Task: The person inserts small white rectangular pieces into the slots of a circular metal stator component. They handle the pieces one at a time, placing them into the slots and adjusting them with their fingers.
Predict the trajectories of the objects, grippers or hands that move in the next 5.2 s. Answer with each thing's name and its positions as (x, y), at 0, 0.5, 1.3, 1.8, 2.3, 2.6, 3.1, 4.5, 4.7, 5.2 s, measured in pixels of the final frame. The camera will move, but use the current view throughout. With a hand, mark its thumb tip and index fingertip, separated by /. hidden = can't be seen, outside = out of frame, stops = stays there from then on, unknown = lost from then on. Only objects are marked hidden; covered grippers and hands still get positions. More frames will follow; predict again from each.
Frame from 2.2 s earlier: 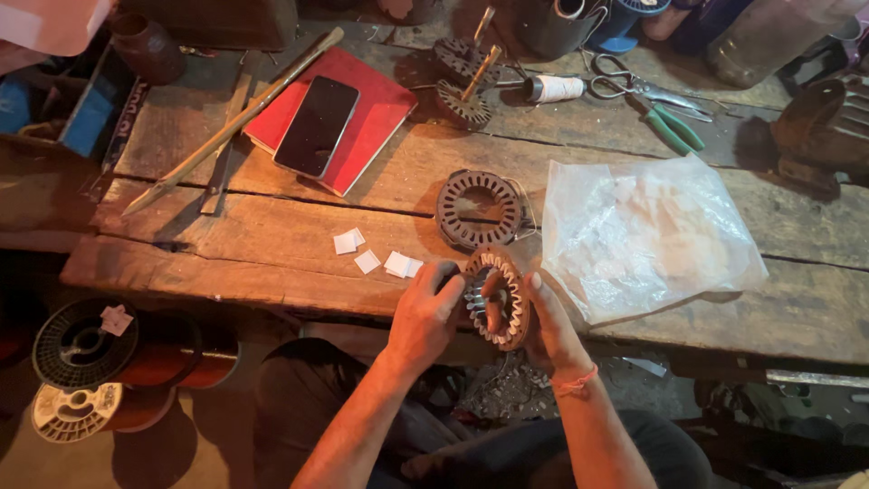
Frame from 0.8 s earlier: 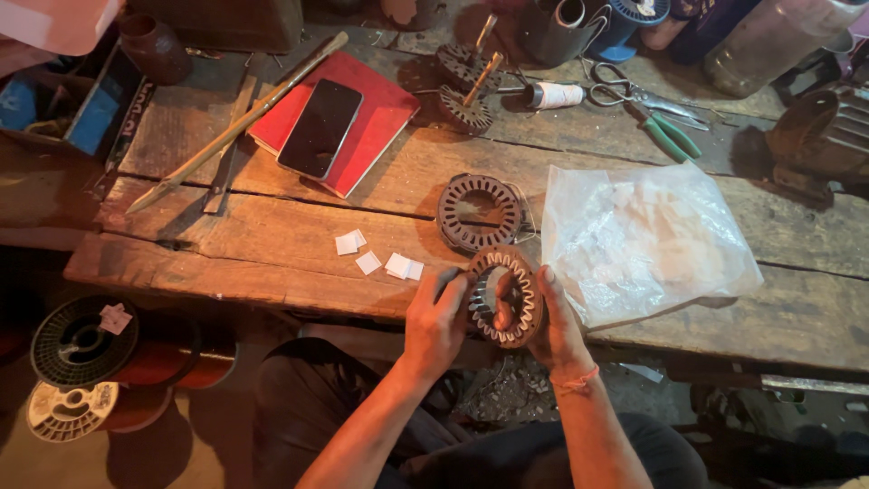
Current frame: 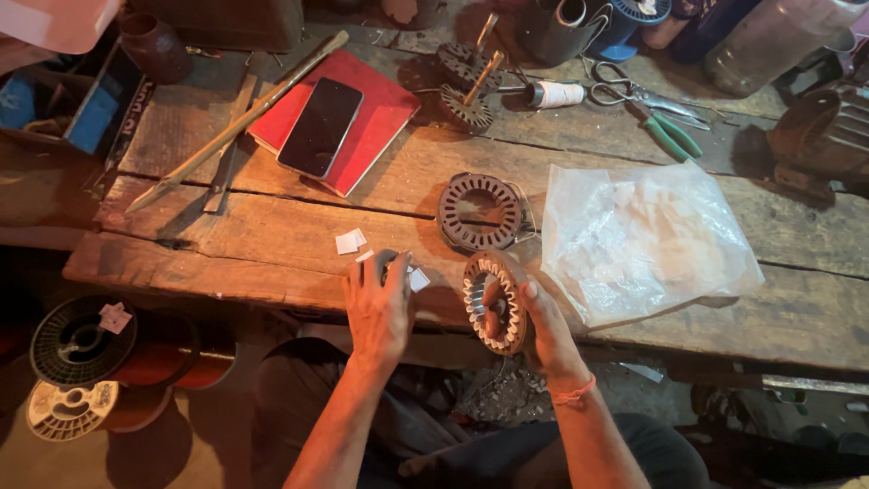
small white paper piece: (407, 270) (416, 276) (473, 329) (482, 331) (482, 331) (485, 318) (479, 304) hidden hidden hidden
left hand: (406, 281)/(405, 254) (421, 289)/(413, 256) (471, 335)/(464, 322) (474, 337)/(475, 328) (477, 334)/(478, 323) (469, 361)/(478, 319) (465, 324)/(466, 303) (459, 318)/(468, 299) (457, 314)/(467, 294) (462, 297)/(463, 291)
right hand: (534, 282)/(490, 296) (501, 304)/(485, 287) (490, 329)/(487, 303) (492, 324)/(489, 316) (498, 328)/(493, 317) (503, 327)/(495, 315) (499, 312)/(493, 297) (547, 274)/(502, 291) stops

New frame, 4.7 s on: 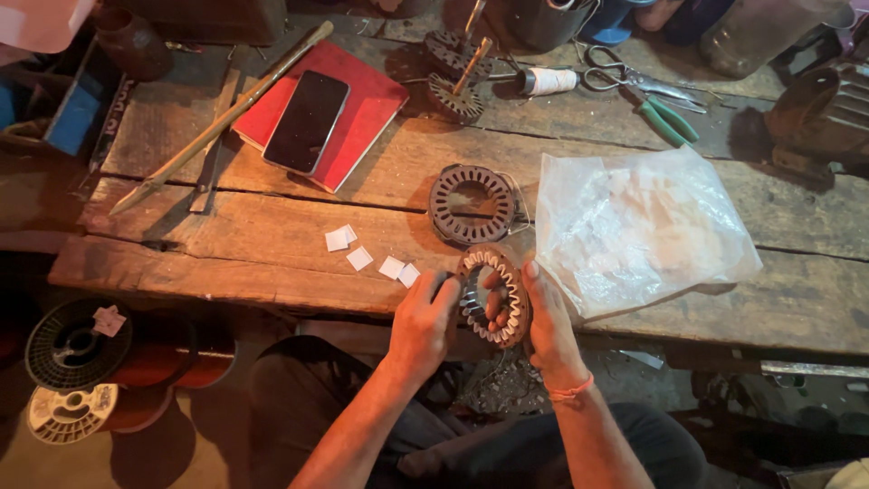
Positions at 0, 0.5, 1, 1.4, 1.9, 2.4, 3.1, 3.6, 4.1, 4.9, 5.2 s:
small white paper piece: (391, 268) (391, 268) (390, 260) (381, 272) (392, 293) (418, 303) (457, 318) (462, 317) (467, 318) (453, 286) hidden
left hand: (449, 308)/(458, 287) (453, 291)/(453, 284) (397, 278)/(396, 260) (389, 302)/(383, 270) (384, 310)/(390, 298) (390, 313)/(398, 297) (449, 318)/(441, 308) (450, 319)/(443, 309) (453, 345)/(465, 305) (449, 287)/(445, 274) (447, 295)/(452, 277)
right hand: (536, 264)/(491, 283) (537, 263)/(492, 282) (539, 272)/(488, 280) (515, 282)/(488, 279) (493, 305)/(489, 276) (482, 305)/(479, 276) (477, 313)/(479, 300) (477, 317)/(475, 304) (488, 314)/(483, 300) (536, 273)/(489, 294) (532, 272)/(485, 294)

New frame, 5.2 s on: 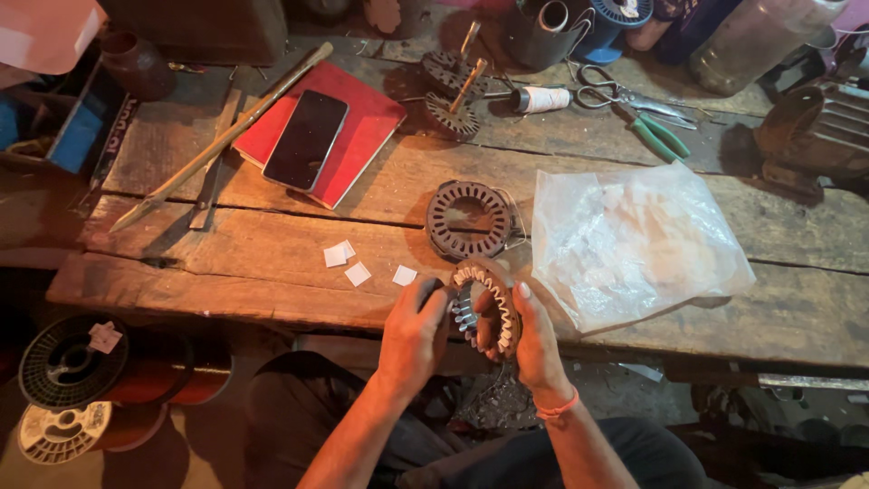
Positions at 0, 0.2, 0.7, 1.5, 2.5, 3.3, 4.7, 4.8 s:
small white paper piece: (405, 276) (405, 276) (405, 276) (422, 287) (460, 334) (464, 321) hidden hidden
left hand: (445, 310)/(450, 292) (444, 326)/(457, 293) (450, 298)/(449, 288) (439, 337)/(420, 301) (450, 341)/(449, 330) (450, 354)/(460, 319) (439, 317)/(449, 290) (441, 311)/(448, 290)
right hand: (529, 287)/(483, 309) (534, 283)/(486, 307) (540, 281)/(490, 304) (531, 288)/(484, 301) (472, 335)/(469, 320) (481, 329)/(475, 322) (533, 282)/(481, 296) (534, 280)/(480, 295)

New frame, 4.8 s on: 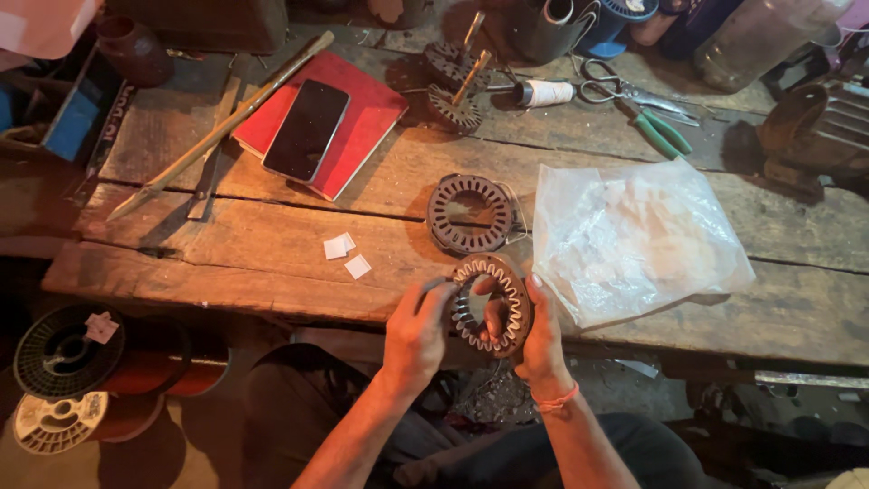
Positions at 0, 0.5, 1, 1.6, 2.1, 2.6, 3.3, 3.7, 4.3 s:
metal stator ring with white slot liners: (489, 306) (490, 301) (491, 306) (413, 315) (226, 239) (229, 251) stops
small white paper piece: (357, 266) (357, 266) (357, 266) (357, 266) (357, 266) (357, 266) (415, 319) (475, 297) (475, 293)
left hand: (442, 305)/(450, 284) (450, 293)/(449, 287) (445, 298)/(445, 279) (387, 297)/(372, 264) (202, 231)/(167, 231) (244, 238)/(219, 242) (409, 331)/(411, 319) (464, 308)/(465, 299) (459, 315)/(468, 289)
right hand: (537, 275)/(482, 290) (538, 273)/(486, 290) (539, 275)/(484, 293) (506, 335)/(488, 304) outside unknown

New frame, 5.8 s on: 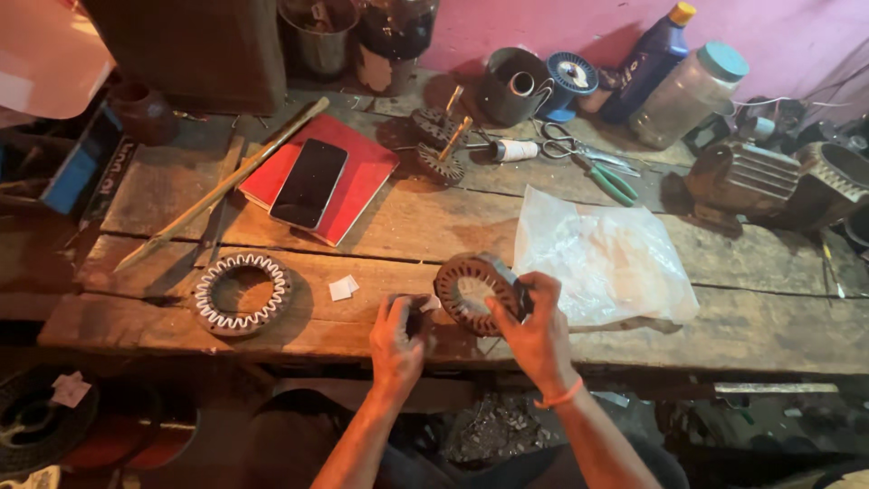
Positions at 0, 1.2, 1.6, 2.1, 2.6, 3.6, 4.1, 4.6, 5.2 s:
bare dark metal stator ring: (479, 293) (487, 310) stops
small white paper piece: (430, 303) (458, 324) (457, 321) (452, 324) (459, 320) (468, 314) stops
small white paper piece: (339, 289) (339, 289) (339, 289) (339, 289) (339, 289) (351, 307) (395, 346) (437, 379) (477, 405)
small white paper piece: (350, 284) (350, 284) (350, 284) (350, 284) (350, 284) (350, 297) (389, 296) stops
left hand: (426, 316)/(424, 299) (460, 342)/(459, 321) (452, 343)/(453, 313) (452, 343)/(448, 319) (456, 331)/(452, 321) (367, 331)/(349, 304) (396, 357)/(383, 326) (432, 379)/(427, 373) (468, 414)/(473, 401)
right hand: (489, 301)/(525, 275) (508, 319)/(504, 285) (509, 319)/(505, 286) (507, 318)/(502, 287) (510, 319)/(504, 287) (502, 325)/(510, 281) (553, 337)/(574, 302) (464, 411)/(464, 390) (482, 397)/(480, 411)

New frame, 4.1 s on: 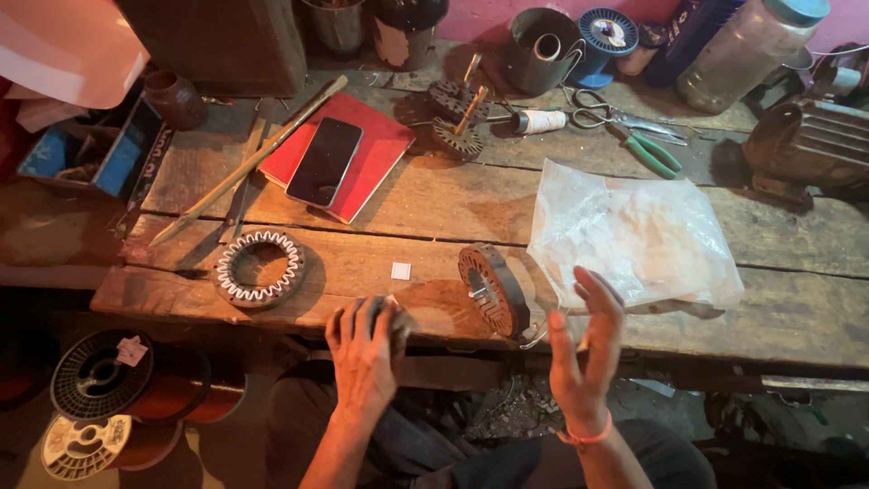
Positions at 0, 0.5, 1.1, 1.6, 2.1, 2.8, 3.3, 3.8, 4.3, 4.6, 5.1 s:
small white paper piece: (405, 321) (448, 355) (486, 383) (468, 368) (474, 376) (460, 336) (466, 294) (470, 293) (471, 290) (475, 291) (481, 292)
left hand: (404, 331)/(391, 300) (442, 354)/(438, 349) (475, 390)/(478, 378) (455, 370)/(453, 360) (468, 389)/(472, 368) (458, 344)/(452, 331) (463, 295)/(458, 285) (465, 298)/(467, 280) (459, 293)/(458, 279) (462, 295)/(463, 281) (443, 293)/(445, 275)
right hand: (559, 315)/(584, 278) (472, 387)/(473, 366) (493, 374)/(491, 388) (479, 374)/(476, 365) (485, 374)/(485, 372) (485, 380)/(482, 381) (501, 338)/(517, 311) (504, 337)/(513, 319) stops

